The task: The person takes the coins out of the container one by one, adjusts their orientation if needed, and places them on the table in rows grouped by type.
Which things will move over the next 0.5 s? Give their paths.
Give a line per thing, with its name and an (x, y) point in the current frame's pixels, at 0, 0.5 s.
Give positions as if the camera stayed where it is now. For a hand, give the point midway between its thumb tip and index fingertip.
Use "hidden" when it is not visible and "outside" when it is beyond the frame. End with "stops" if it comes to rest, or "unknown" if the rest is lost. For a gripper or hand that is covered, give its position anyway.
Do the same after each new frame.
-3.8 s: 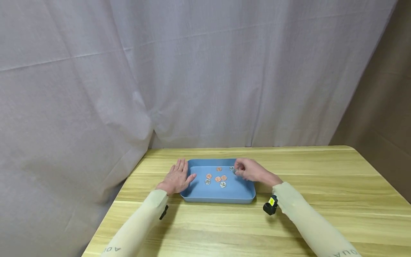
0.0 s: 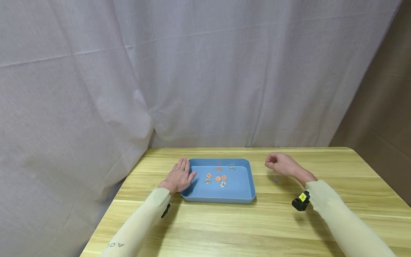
right hand: (272, 164) (263, 161)

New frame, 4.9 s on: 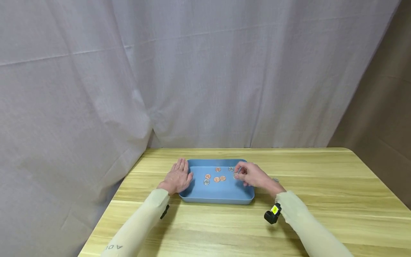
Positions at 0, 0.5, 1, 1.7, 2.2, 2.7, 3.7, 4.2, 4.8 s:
silver coin: (236, 176) (246, 173) (258, 171) (277, 175) (284, 179) stops
right hand: (241, 175) (252, 171) (264, 170) (282, 174) (290, 177) (291, 179) (283, 171) (276, 167) (264, 164)

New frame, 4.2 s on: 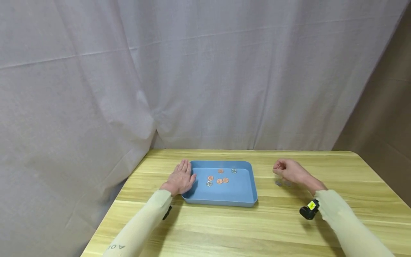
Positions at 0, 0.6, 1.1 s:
right hand: (280, 170) (268, 166) (257, 165)

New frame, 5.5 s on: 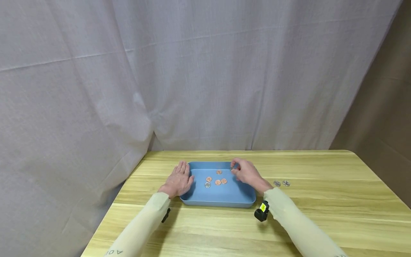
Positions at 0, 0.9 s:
silver coin: (233, 169) (250, 168)
right hand: (238, 169) (256, 167)

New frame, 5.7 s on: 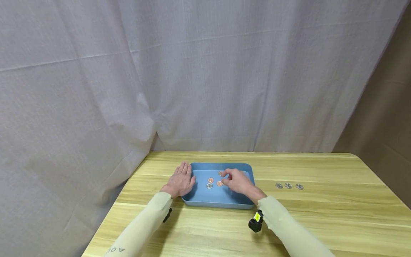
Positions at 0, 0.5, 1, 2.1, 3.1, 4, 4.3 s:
silver coin: (210, 186) (210, 186) (208, 186) (209, 185) (216, 183) (238, 176) (250, 175)
right hand: (228, 178) (218, 183) (216, 184) (216, 185) (221, 183) (244, 174) (256, 173)

